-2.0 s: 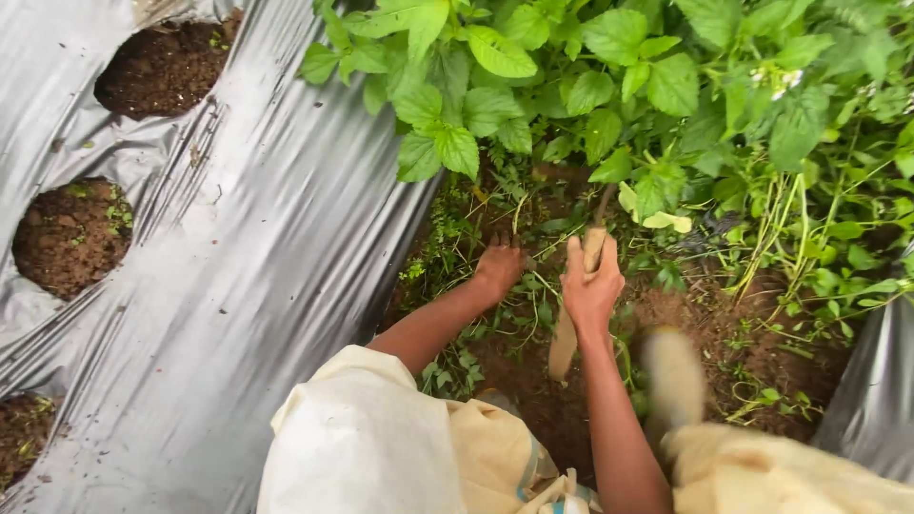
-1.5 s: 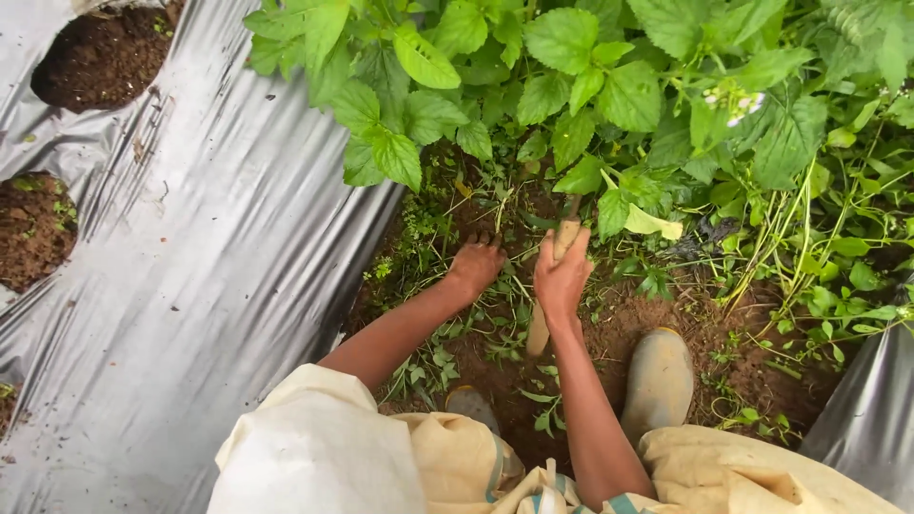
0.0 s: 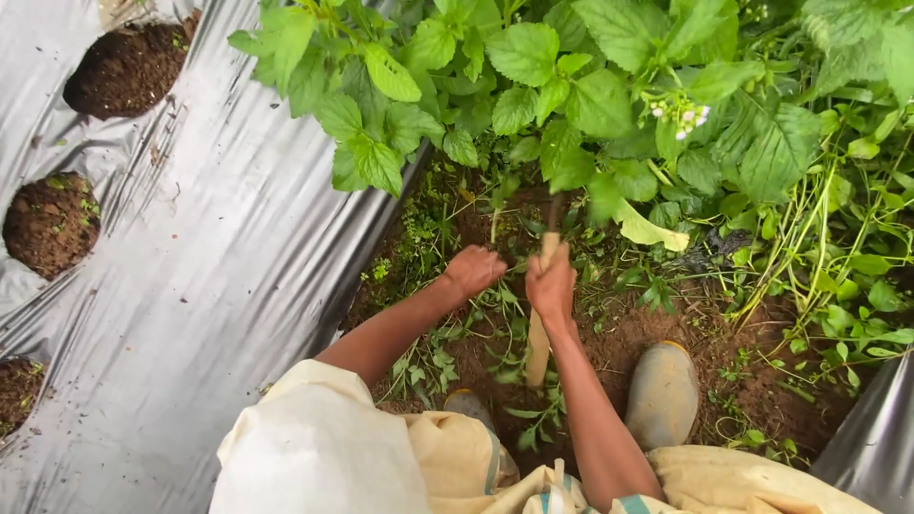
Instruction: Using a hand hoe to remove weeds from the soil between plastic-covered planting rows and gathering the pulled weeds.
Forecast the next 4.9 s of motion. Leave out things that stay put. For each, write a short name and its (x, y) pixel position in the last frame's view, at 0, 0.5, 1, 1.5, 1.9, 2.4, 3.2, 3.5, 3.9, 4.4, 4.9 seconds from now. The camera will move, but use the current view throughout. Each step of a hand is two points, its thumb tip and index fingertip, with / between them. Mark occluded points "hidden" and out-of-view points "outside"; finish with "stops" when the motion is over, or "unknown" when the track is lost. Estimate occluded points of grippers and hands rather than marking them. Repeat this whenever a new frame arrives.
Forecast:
hand hoe with wooden handle: (548, 264) (574, 258) (574, 265) (517, 256) (524, 252) (525, 290) (480, 325) (509, 281) (518, 261) (517, 294) (518, 315)
bunch of pulled green weeds: (500, 303) (503, 308) (477, 322) (441, 319) (393, 344) (360, 385) (358, 337) (432, 308) (429, 330) (439, 321) (453, 294)
left hand: (493, 268)/(485, 280) (470, 290)/(472, 290) (472, 288)/(452, 268) (444, 326)/(408, 307) (374, 364)/(319, 356) (320, 394)/(280, 364) (344, 358)/(338, 336) (426, 327)/(403, 305) (476, 315)/(427, 283) (460, 315)/(381, 336) (464, 297)/(433, 342)
right hand: (536, 260)/(543, 253) (565, 244)/(567, 246) (551, 252)/(558, 266) (486, 262)/(498, 235) (500, 268)/(510, 269) (501, 297)/(518, 303) (456, 336)/(472, 322) (478, 282)/(491, 275) (494, 257)/(505, 258) (495, 270)/(505, 278) (496, 306)/(503, 313)

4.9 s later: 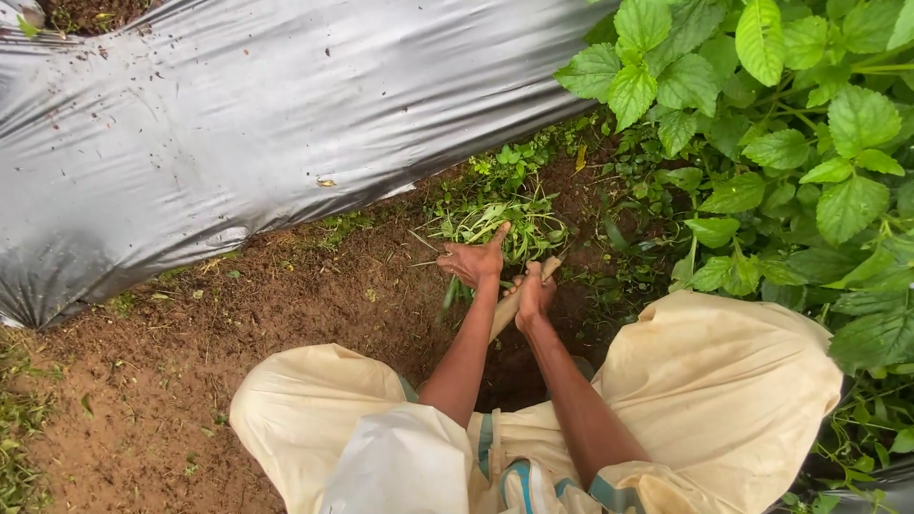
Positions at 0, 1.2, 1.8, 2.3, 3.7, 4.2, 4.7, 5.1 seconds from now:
hand hoe with wooden handle: (536, 281) (521, 284) (522, 281) (504, 295) (495, 302) (471, 347) outside hidden
bunch of pulled green weeds: (497, 226) (502, 231) (508, 222) (473, 236) (448, 227) (394, 261) (67, 441) outside
left hand: (503, 234)/(448, 248) (493, 252)/(447, 212) (500, 249)/(478, 244) (476, 262)/(434, 266) (478, 257)/(444, 271) (428, 283)/(390, 302) outside unknown
right hand: (525, 262)/(524, 271) (520, 264)/(514, 275) (517, 269)/(515, 278) (500, 278)/(497, 283) (487, 285)/(477, 293) (456, 332)/(454, 341) outside unknown

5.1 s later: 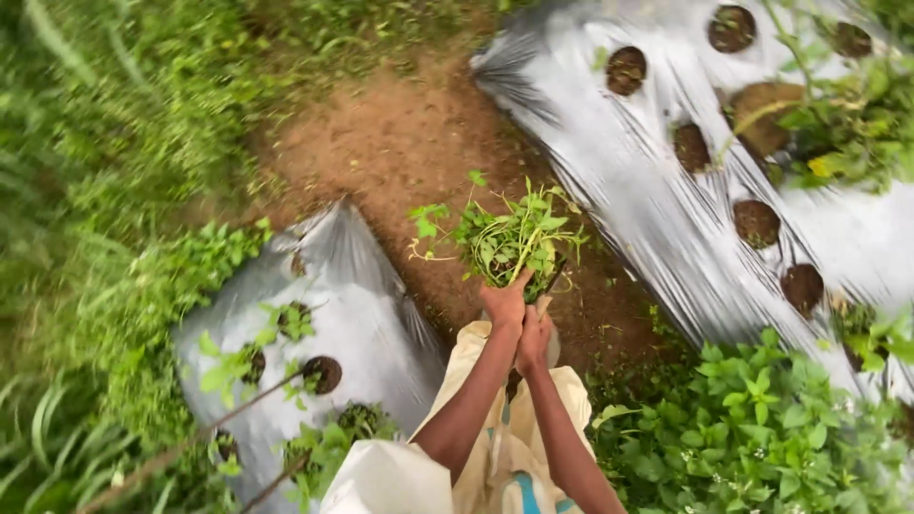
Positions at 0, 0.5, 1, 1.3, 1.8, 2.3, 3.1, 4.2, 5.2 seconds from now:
hand hoe with wooden handle: (536, 314) (481, 276) (348, 185) (278, 109) outside outside outside outside outside
bunch of pulled green weeds: (511, 237) (423, 218) (283, 139) (203, 74) outside outside outside hidden hidden
left hand: (529, 274)/(494, 277) (452, 235)/(419, 263) (302, 142)/(304, 182) (222, 60)/(221, 117) outside outside outside outside outside
right hand: (525, 305)/(519, 311) (464, 275)/(462, 286) (322, 190)/(334, 203) (257, 111)/(274, 129) outside outside outside outside outside

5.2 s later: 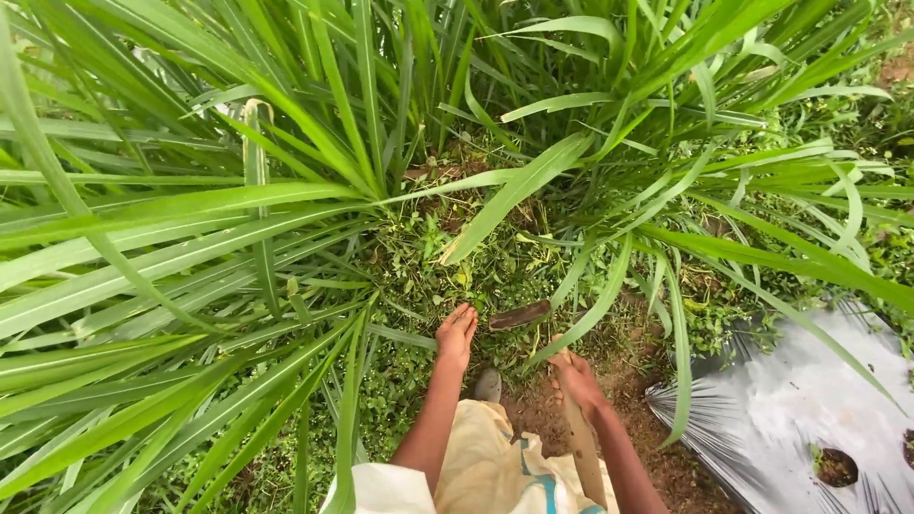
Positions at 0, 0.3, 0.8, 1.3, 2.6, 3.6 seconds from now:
hand hoe with wooden handle: (567, 374) (552, 363) (519, 346) (529, 335) (556, 350) outside
left hand: (472, 310)/(468, 304) (460, 316)/(457, 321) (417, 301)/(444, 285) (437, 292)/(436, 299) (434, 315)/(446, 306) (643, 498)/(632, 476)
right hand: (549, 358)/(549, 363) (543, 355)/(533, 355) (501, 324)/(507, 353) (515, 336)/(520, 346) (532, 332)/(536, 346) outside

